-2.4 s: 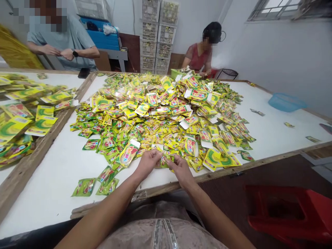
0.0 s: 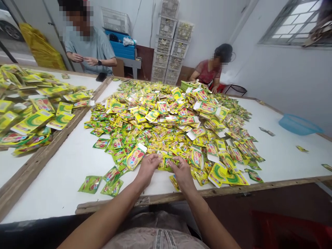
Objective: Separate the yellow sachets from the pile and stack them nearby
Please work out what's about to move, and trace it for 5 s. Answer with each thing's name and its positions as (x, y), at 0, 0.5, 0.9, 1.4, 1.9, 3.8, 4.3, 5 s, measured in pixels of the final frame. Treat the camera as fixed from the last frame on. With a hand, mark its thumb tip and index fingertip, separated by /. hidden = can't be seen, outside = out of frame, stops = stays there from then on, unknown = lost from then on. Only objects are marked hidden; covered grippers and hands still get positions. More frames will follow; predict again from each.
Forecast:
yellow carton with white flap: (135, 158) (137, 156) (146, 161) (146, 162) (146, 161) (148, 158) (150, 163) (149, 171)
small bunch of green and yellow sachets: (167, 163) (164, 159) (163, 149) (158, 149) (158, 155) hidden hidden hidden
green sachet: hidden hidden hidden hidden hidden hidden (168, 156) (164, 165)
left hand: (167, 159)/(163, 158) (138, 155)/(132, 153) (148, 156)/(144, 158) (149, 157)/(145, 158) (147, 155)/(146, 154) (154, 156)/(151, 150) (156, 161)/(155, 156) (157, 162)/(157, 162)
right hand: (168, 160)/(170, 161) (166, 154)/(169, 156) (160, 146)/(163, 146) (154, 150)/(157, 148) (156, 150)/(155, 149) (175, 151)/(171, 150) (173, 150)/(172, 151) (162, 156)/(161, 160)

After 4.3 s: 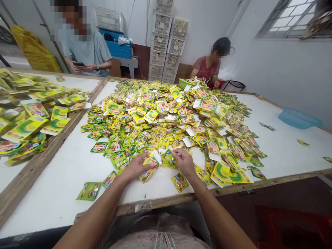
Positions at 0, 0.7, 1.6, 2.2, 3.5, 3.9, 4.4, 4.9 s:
yellow carton with white flap: (149, 167) (148, 176) (150, 173) (149, 170) (150, 174) (150, 170) (151, 173) (151, 173)
green sachet: (168, 158) (164, 169) hidden hidden hidden hidden hidden hidden
yellow sachet: hidden hidden (173, 160) (168, 156) (164, 162) (159, 159) hidden hidden
left hand: (156, 165)/(154, 159) (156, 166)/(156, 166) (155, 164)/(155, 165) (155, 160)/(153, 161) (157, 163)/(157, 164) (159, 166)/(158, 162) stops
right hand: (173, 151)/(172, 153) (162, 159)/(160, 163) (173, 155)/(173, 152) (168, 156)/(169, 160) (163, 164)/(165, 164) (160, 161)/(162, 160) (152, 167)/(154, 164) (154, 162)/(153, 167)

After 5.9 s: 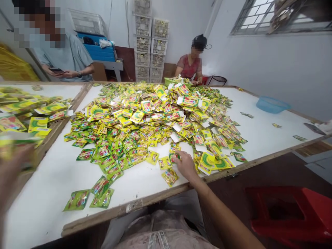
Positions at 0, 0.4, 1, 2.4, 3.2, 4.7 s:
yellow carton with white flap: hidden hidden hidden hidden (175, 144) (151, 159)
small bunch of green and yellow sachets: (175, 158) (158, 161) (160, 157) (152, 156) hidden hidden
right hand: (173, 157)/(171, 152) (156, 164)/(156, 157) (158, 156)/(161, 154) (154, 153)/(158, 157) (180, 145)/(176, 146) (157, 151)/(157, 152)

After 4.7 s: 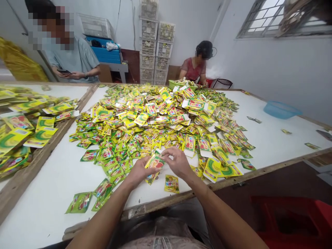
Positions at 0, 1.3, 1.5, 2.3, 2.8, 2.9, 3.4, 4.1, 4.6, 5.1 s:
yellow carton with white flap: (204, 146) (204, 146) (200, 147) (120, 155) (130, 166) (129, 165) (137, 178) stops
yellow sachet: hidden hidden hidden hidden hidden hidden hidden (164, 155) (154, 164) (147, 161)
left hand: (160, 170)/(158, 165) (84, 147)/(79, 148) (129, 147)/(127, 147) (121, 148)/(119, 146) (134, 156)/(131, 157) (134, 156)/(132, 157) (146, 170)/(144, 164) (143, 163)/(140, 162) (147, 169)/(146, 165) (147, 167)/(146, 162)
right hand: (161, 156)/(161, 157) (171, 163)/(170, 158) (192, 165)/(192, 152) (132, 143)/(128, 140) (153, 149)/(158, 152) (157, 149)/(162, 153) (153, 164)/(159, 165) (166, 156)/(161, 152) (150, 164)/(152, 164) (150, 161)/(151, 152)

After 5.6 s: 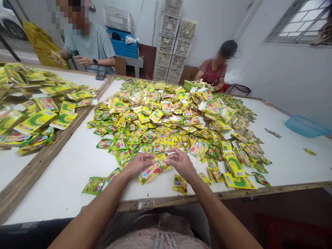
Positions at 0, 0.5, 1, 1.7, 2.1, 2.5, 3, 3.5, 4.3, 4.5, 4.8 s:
yellow carton with white flap: (152, 172) (149, 172) (149, 169) (157, 161) (143, 151) (48, 135) stops
yellow carton with white flap: (197, 148) (197, 148) (197, 148) (197, 148) (197, 148) (197, 148) (197, 148) (197, 148) (197, 148) (189, 148) (179, 147)
small bunch of green and yellow sachets: hidden hidden hidden hidden hidden hidden (172, 157) (165, 161) (182, 159) (183, 158) (185, 155)
left hand: (160, 162)/(160, 161) (159, 162)/(160, 158) (157, 157)/(157, 157) (158, 167)/(161, 162) (144, 150)/(143, 148) (91, 129)/(67, 118) (163, 161)/(157, 156) (164, 154)/(158, 158) (170, 155)/(165, 160) (169, 152)/(163, 157) (164, 151)/(157, 142)
right hand: (163, 160)/(165, 153) (153, 163)/(155, 156) (157, 161)/(161, 155) (160, 161)/(163, 151) (158, 147)/(157, 136) (154, 152)/(156, 146) (172, 153)/(172, 156) (169, 159)/(169, 156) (182, 157)/(181, 157) unknown

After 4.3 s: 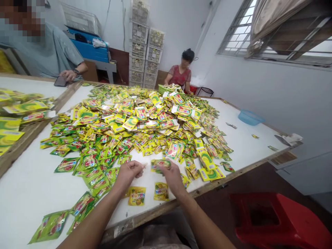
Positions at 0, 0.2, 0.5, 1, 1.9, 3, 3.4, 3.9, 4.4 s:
yellow carton with white flap: (174, 150) (167, 151) (157, 153) (145, 172) (142, 172) (138, 172) (137, 172) (124, 169) hidden
yellow carton with white flap: hidden hidden (177, 148) (177, 148) (177, 148) (177, 148) (177, 148) (177, 148) (166, 149)
small bunch of green and yellow sachets: (160, 165) (162, 163) (163, 160) (154, 166) (155, 159) (147, 163) hidden hidden hidden
left hand: (147, 164)/(143, 169) (145, 161)/(140, 166) (141, 161)/(133, 152) (142, 172)/(144, 169) (146, 168)/(146, 167) (143, 164)/(145, 163) (142, 163)/(144, 161) (125, 165)/(123, 161) (43, 153)/(38, 153)

